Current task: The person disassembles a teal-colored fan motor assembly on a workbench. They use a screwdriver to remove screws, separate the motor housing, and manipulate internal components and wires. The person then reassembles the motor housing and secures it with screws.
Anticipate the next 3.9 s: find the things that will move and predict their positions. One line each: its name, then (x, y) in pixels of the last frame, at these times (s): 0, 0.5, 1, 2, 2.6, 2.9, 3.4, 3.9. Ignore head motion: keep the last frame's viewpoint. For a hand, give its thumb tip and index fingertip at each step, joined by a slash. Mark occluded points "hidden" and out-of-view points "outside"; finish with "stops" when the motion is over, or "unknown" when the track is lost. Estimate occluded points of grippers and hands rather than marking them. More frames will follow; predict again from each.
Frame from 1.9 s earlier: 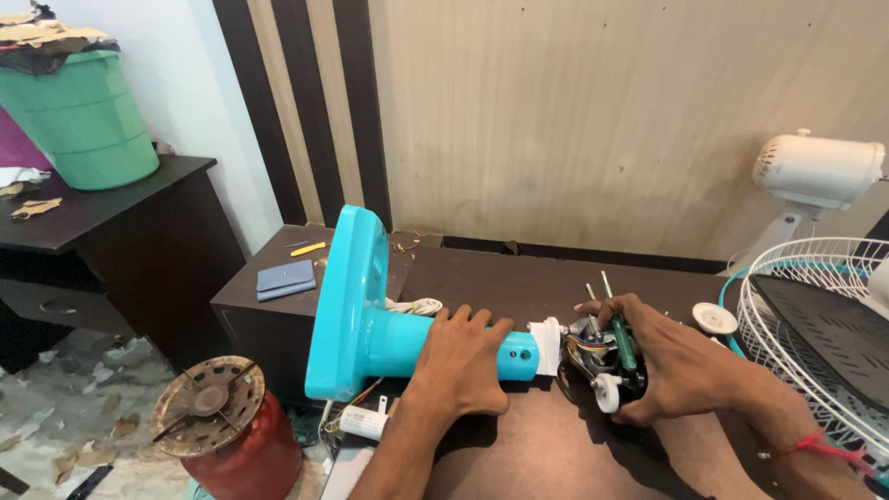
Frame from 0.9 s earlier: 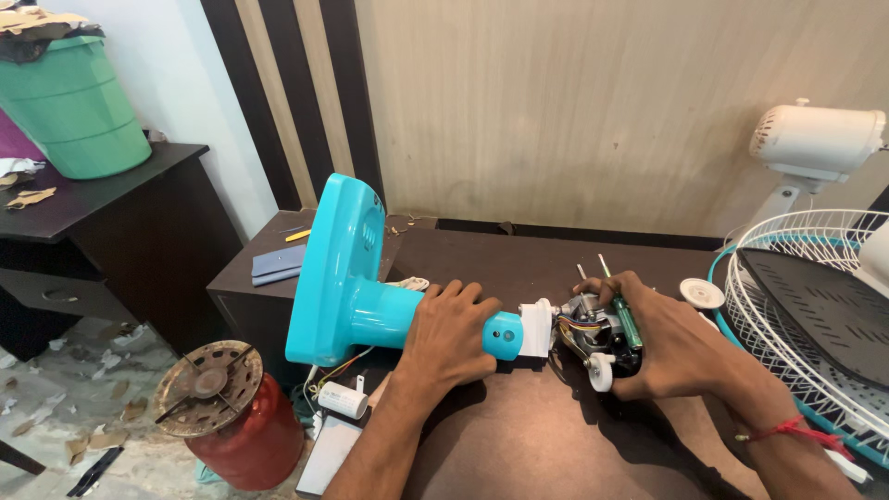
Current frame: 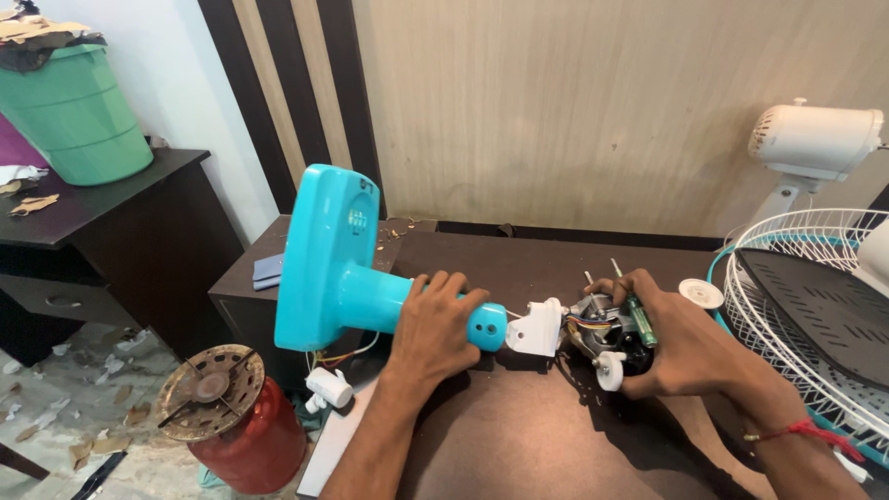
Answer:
teal fan base: (350, 281) (339, 294) (336, 297) (359, 255) (382, 233) (405, 212) (412, 210) (434, 214)
green screwdriver: (639, 317) (637, 317) (631, 321) (631, 327) (627, 328) (625, 326) stops
left hand: (465, 334)/(484, 300) (455, 328)/(474, 293) (456, 332)/(473, 297) (451, 328)/(479, 297) (458, 309)/(490, 285) (469, 303)/(502, 282) (486, 294)/(507, 283) (471, 294)/(498, 282)

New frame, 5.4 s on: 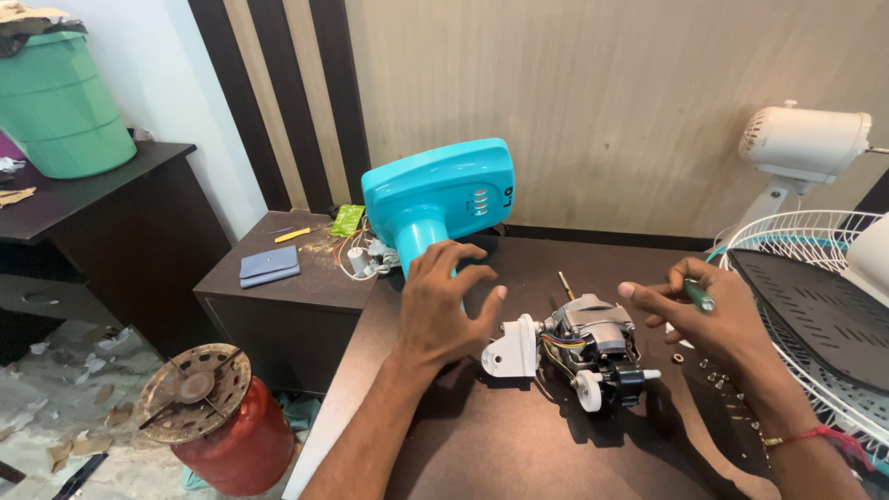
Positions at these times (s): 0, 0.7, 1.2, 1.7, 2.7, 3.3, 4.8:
green screwdriver: (697, 294) (660, 303) (690, 295) (666, 304) (667, 303) (673, 304) (681, 299)
left hand: (497, 294)/(488, 281) (601, 426)/(556, 293) (603, 412)/(554, 297) (598, 413)/(550, 295) (592, 407)/(555, 292) (592, 393)/(558, 290) (588, 424)/(557, 294)
right hand: (629, 292)/(672, 301) (598, 303)/(644, 309) (631, 275)/(661, 293) (611, 287)/(637, 315) (611, 289)/(636, 316) (613, 288)/(650, 313) (619, 286)/(647, 301)

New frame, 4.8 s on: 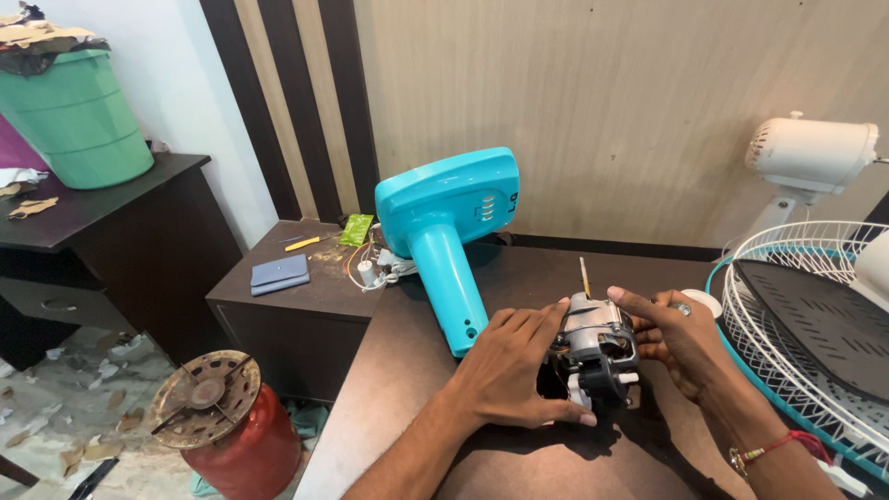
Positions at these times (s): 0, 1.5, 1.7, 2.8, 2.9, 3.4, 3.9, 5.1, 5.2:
fan motor assembly: (596, 347) (559, 348) (556, 355) (557, 359) (559, 363) (555, 372) (549, 368) (545, 363) (541, 362)
green screwdriver: (679, 308) (659, 323) (655, 334) (644, 358) (641, 360) (638, 366) (636, 359) (613, 368) (611, 371)
left hand: (588, 431)/(557, 303) (544, 384)/(547, 290) (534, 398)/(547, 299) (526, 383)/(546, 293) (559, 431)/(569, 312) (550, 439)/(565, 319) (530, 443)/(550, 300) (480, 272)/(461, 254) (465, 247)/(469, 275)
right hand: (618, 295)/(647, 309) (598, 310)/(627, 326) (599, 323)/(627, 334) (590, 326)/(620, 346) (591, 326)/(617, 347) (587, 332)/(614, 362) (574, 402)/(589, 353) (560, 402)/(602, 356) (559, 404)/(602, 357)

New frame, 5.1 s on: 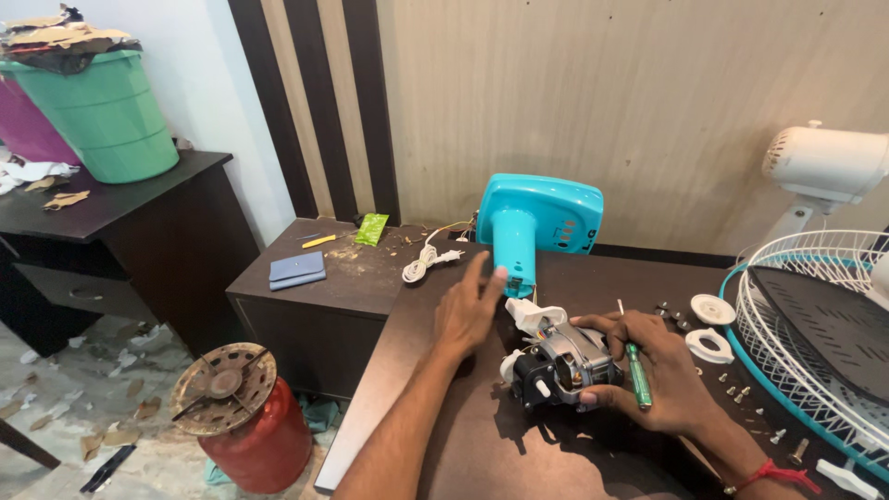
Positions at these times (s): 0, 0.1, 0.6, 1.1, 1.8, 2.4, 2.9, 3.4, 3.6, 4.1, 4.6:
fan motor assembly: (567, 364) (563, 363) (564, 365) (562, 364) (569, 348) (570, 348) (571, 345) stops
green screwdriver: (636, 371) (634, 374) (636, 373) (636, 372) (625, 365) (716, 348) (625, 392) (590, 430) (598, 410) (583, 407) (588, 408)
left hand: (501, 271)/(481, 253) (487, 246)/(488, 274) (504, 262)/(497, 287) (489, 260)/(480, 275) (572, 347)/(587, 305) (546, 327)/(571, 307) (531, 342)/(553, 314) (527, 345)/(530, 320) stops
right hand: (581, 403)/(625, 359) (580, 405)/(625, 360) (583, 405)/(628, 363) (582, 405)/(624, 358) (585, 384)/(601, 340) (697, 324)/(643, 312) (596, 371)/(612, 376) (580, 424)/(584, 423) (580, 399)/(587, 396) (557, 396)/(565, 384) (565, 393)/(573, 383)

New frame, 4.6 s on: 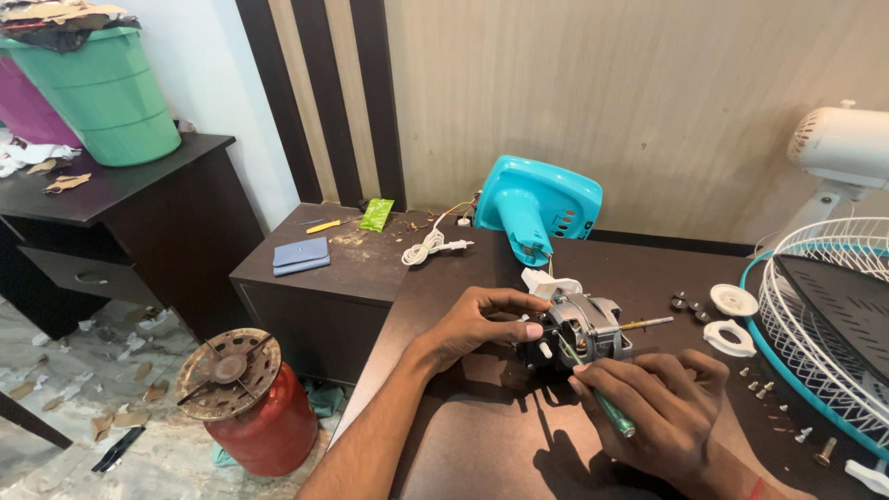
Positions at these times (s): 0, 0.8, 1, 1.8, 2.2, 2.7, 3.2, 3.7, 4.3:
green screwdriver: (603, 401) (606, 403) (607, 402) (609, 402) (603, 389) (607, 390) (592, 377) (611, 383) (591, 368)
right hand: (578, 386)/(586, 375) (580, 388)/(584, 379) (580, 386)/(588, 382) (580, 386)/(585, 372) (598, 394)/(585, 376) (575, 389)/(590, 383) (584, 382)/(594, 385) (579, 372)/(608, 361) (575, 386)/(582, 381)

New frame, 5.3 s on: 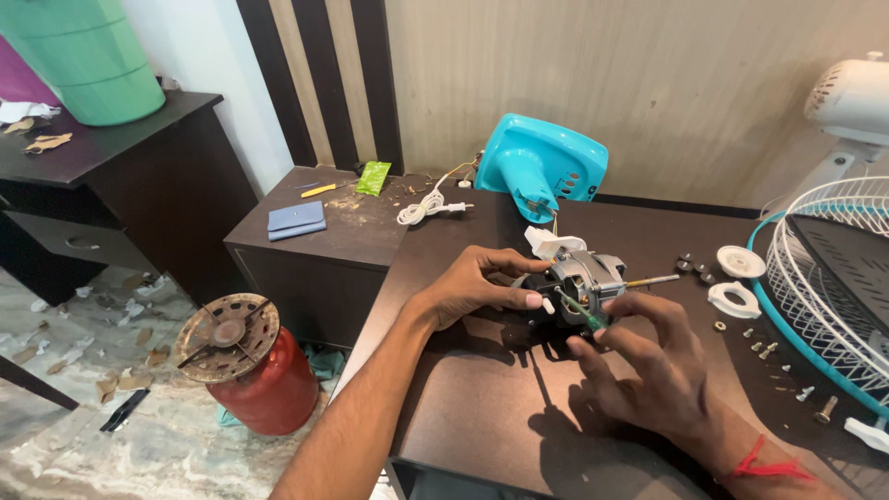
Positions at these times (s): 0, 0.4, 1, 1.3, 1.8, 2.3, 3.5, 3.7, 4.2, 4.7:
green screwdriver: (590, 321) (589, 321) (590, 320) (596, 326) (614, 341) (595, 337) (610, 346) (611, 348) (623, 339) (617, 342)
right hand: (578, 343)/(606, 327) (598, 337)/(593, 334) (596, 342)/(585, 324) (604, 355)/(587, 331) (581, 335)/(615, 316) (578, 339)/(595, 332) (582, 336)/(605, 319) (581, 336)/(605, 322) (593, 326)/(616, 310) (581, 333)/(617, 316)

